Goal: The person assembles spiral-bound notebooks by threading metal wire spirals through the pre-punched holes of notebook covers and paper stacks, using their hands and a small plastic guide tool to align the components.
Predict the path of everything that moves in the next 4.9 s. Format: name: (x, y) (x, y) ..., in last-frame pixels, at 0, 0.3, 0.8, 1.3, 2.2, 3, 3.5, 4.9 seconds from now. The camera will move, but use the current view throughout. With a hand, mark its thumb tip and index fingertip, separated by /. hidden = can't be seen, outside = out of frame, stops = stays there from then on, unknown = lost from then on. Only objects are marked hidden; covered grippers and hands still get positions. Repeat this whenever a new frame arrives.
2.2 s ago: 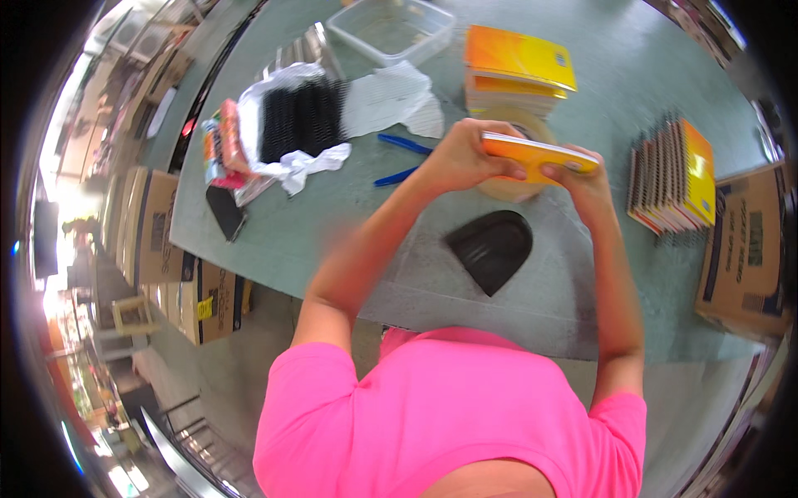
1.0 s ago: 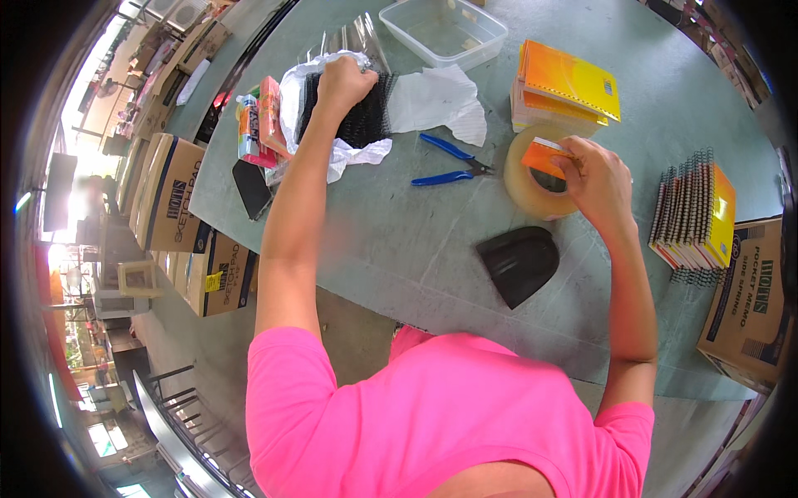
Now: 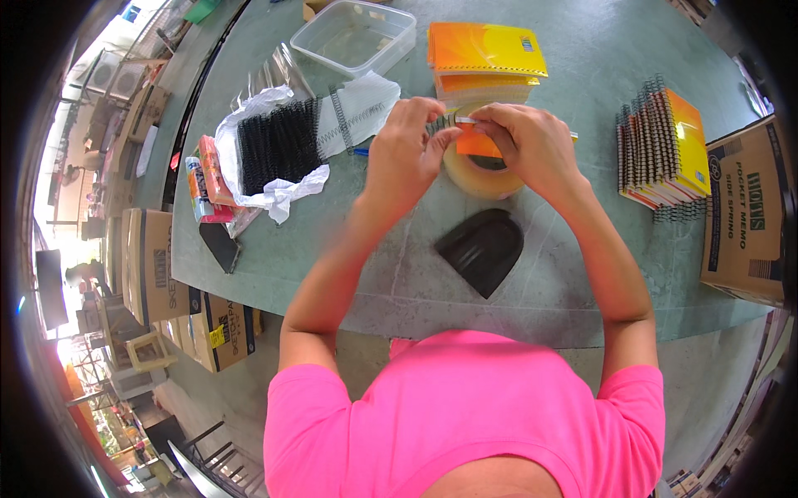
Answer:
black plastic guide tool: (483, 250) (483, 250) (483, 250) (489, 252) (437, 113) (487, 134) (508, 251) (498, 251)
black wire spiral: (426, 129) (415, 131) (430, 132) (421, 126) hidden hidden (468, 132) (488, 120)
left hand: (445, 130)/(433, 119) (441, 137)/(430, 112) (447, 129)/(433, 115) (487, 218)/(491, 185) (462, 126)/(470, 101) (476, 104)/(481, 80) (526, 220)/(528, 194) (554, 149)/(558, 136)
right hand: (479, 128)/(474, 121) (476, 135)/(469, 125) (470, 122)/(470, 113) (527, 138)/(522, 125) (518, 146)/(510, 134) (513, 158)/(503, 135) (514, 150)/(502, 128) (533, 148)/(537, 152)

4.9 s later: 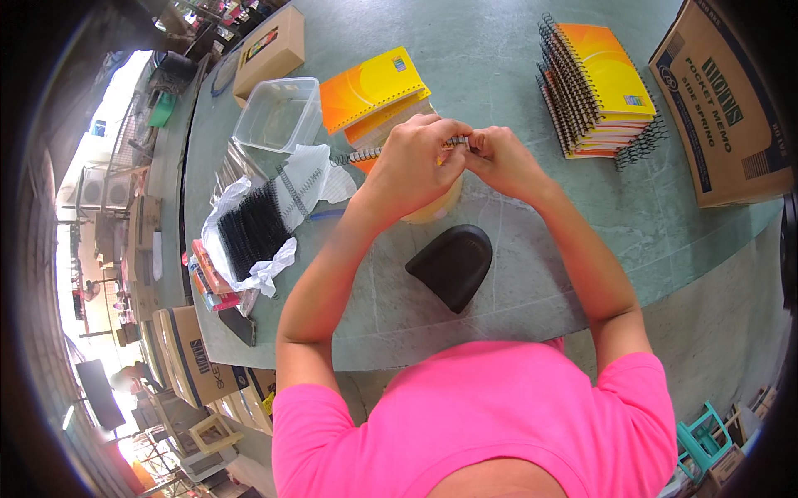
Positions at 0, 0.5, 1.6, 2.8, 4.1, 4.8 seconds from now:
orange and yellow notebook: (418, 158) (446, 156) (598, 64) (592, 62) stops
orange and yellow notebook: (372, 87) (372, 87) (372, 87) (394, 149) (417, 146) (411, 154)
black wire spiral: (397, 151) (437, 145) (567, 67) stops
black wire spiral: hidden hidden hidden (289, 159) (344, 192) (338, 184)
left hand: (461, 152)/(464, 136) (429, 156)/(424, 123) (582, 53)/(530, 28) (296, 166)/(290, 151) (355, 179)/(351, 171) (348, 171)/(345, 172)
right hand: (452, 156)/(463, 156) (458, 157)/(457, 150) (641, 82)/(635, 55) (402, 154)/(405, 140) (376, 170)/(393, 155) (380, 171)/(382, 160)

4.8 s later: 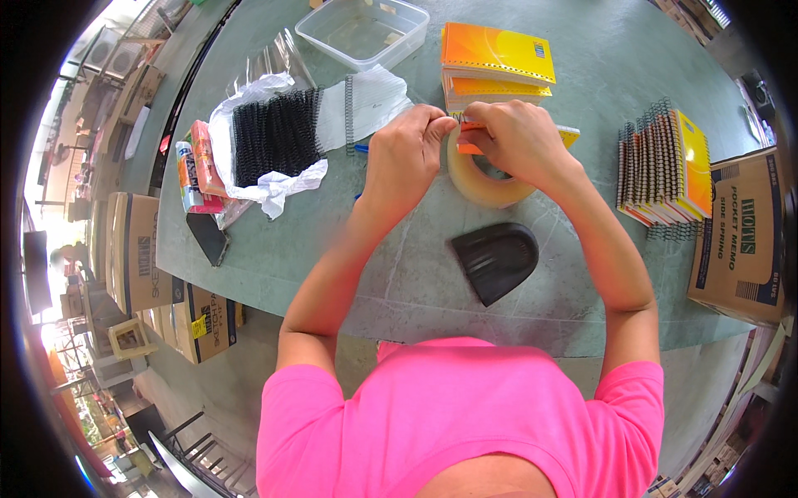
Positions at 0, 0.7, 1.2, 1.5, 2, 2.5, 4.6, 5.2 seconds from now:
orange and yellow notebook: (516, 139) (507, 138) (508, 135) (496, 130) (505, 134) (515, 140) (501, 142) (691, 120)
black plastic guide tool: (495, 260) (495, 260) (495, 260) (502, 271) (456, 160) (480, 148) (499, 236) (499, 236)
black wire spiral: (430, 127) (428, 120) (437, 126) (401, 107) (437, 110) hidden (487, 125) (681, 94)
left hand: (453, 121)/(441, 120) (457, 135)/(449, 116) (459, 128)/(444, 118) (498, 254)/(502, 223) (436, 126)/(448, 96) (461, 113)/(474, 82) (561, 165)/(562, 148) (599, 129)/(609, 92)
right hand: (471, 137)/(476, 128) (487, 133)/(472, 107) (474, 120)/(472, 108) (508, 120)/(505, 105) (520, 131)/(511, 121) (523, 139)/(514, 127) (541, 161)/(538, 152) (679, 160)/(686, 126)

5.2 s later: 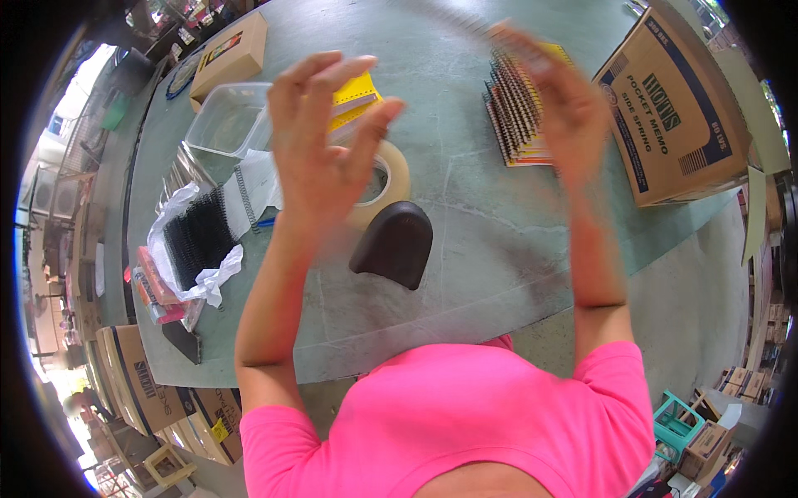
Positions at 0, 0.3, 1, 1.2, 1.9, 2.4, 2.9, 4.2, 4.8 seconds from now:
orange and yellow notebook: (499, 37) (559, 76) (545, 73) stops
orange and yellow notebook: (349, 95) (349, 95) (323, 90) (386, 178) (378, 158) (364, 156) (364, 161) (380, 155) (380, 157)
black plastic guide tool: (394, 244) (394, 244) (394, 244) (394, 244) (394, 244) (394, 244) (394, 244) (319, 202) (292, 171)
black wire spiral: (464, 22) (533, 74) (517, 76) stops
black wire spiral: (246, 199) (246, 199) (246, 199) (246, 199) (266, 186) (300, 190) (295, 178) (289, 161) (338, 156)
left hand: (392, 114)/(375, 78) (378, 138)/(373, 121) (312, 132)/(310, 117) (361, 171)/(360, 161) (261, 203)/(262, 184) (311, 201)/(311, 188) (301, 173)/(291, 169) (292, 195)/(279, 163) (305, 183)/(298, 148)
right hand: (508, 83)/(494, 47) (538, 114)/(540, 82) (528, 111)/(536, 75) (394, 164)/(370, 120) (358, 151)/(347, 144) (346, 151)/(333, 145) (347, 161)/(326, 157) (388, 144)/(378, 137) (387, 156)/(381, 145)

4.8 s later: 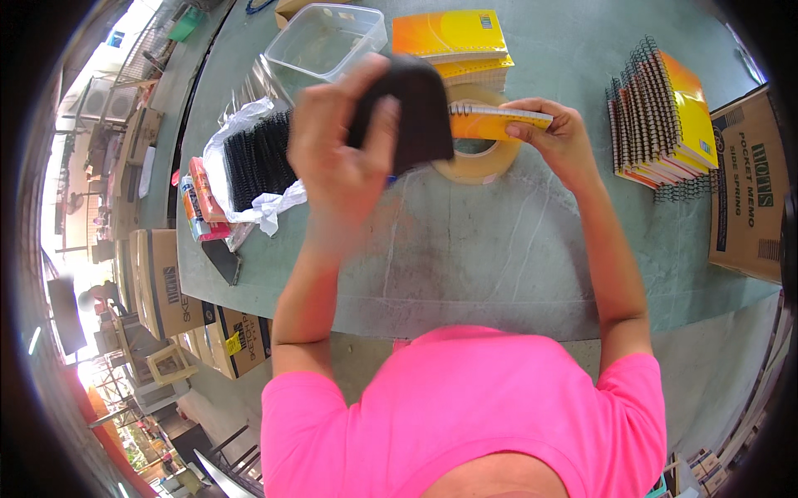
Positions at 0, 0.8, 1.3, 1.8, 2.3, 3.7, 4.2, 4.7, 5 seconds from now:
orange and yellow notebook: (491, 123) (482, 130) (475, 130) (483, 127) (486, 130) (476, 133) (493, 130) (504, 135) (500, 128)
black plastic guide tool: (403, 115) (416, 199) (416, 199) (416, 199) (416, 199) (440, 214) (459, 182) (474, 146) (491, 175)
black wire spiral: (449, 110) (410, 127) (409, 113) (398, 120) (380, 128) (391, 130) (414, 120) (432, 123) (451, 108)
left hand: (415, 132)/(418, 91) (409, 130)/(401, 114) (400, 126)/(395, 113) (426, 130)/(409, 105) (448, 122)/(444, 103) (434, 172)/(447, 151) (451, 146)/(464, 121) (453, 111)/(460, 86) (481, 129)/(495, 104)
right hand: (505, 127)/(499, 112) (504, 133)/(493, 115) (501, 128)/(491, 110) (506, 130)/(494, 110) (507, 134)/(496, 115) (499, 126)/(492, 120) (501, 127)/(494, 119) (507, 141)/(497, 120) (509, 143)/(495, 123)

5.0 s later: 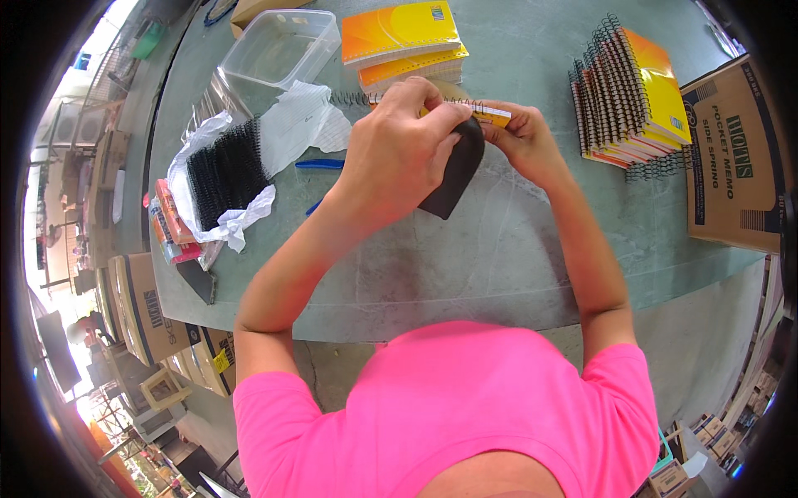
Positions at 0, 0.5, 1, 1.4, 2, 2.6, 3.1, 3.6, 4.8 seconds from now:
orange and yellow notebook: (461, 117) (463, 125) (460, 127) (460, 126) (461, 124) (448, 129) (437, 128) (433, 129) (650, 71)
black plastic guide tool: (449, 168) (456, 232) stops
black wire spiral: (405, 102) (417, 117) (428, 121) (418, 117) (424, 117) (414, 115) (419, 115) (418, 116) (623, 67)
left hand: (439, 120)/(451, 93) (474, 151)/(482, 121) (481, 122)/(473, 107) (476, 126)/(468, 110) (469, 128)/(461, 101) (484, 119)/(470, 104) (488, 124)/(484, 100) (495, 130)/(497, 113) (533, 144)/(539, 115)
right hand: (471, 132)/(456, 112) (472, 125)/(457, 102) (490, 127)/(486, 113) (491, 124)/(484, 108) (483, 121)/(477, 103) (486, 127)/(479, 119) (491, 127)/(482, 116) (489, 130)/(486, 120) (675, 65)/(671, 50)

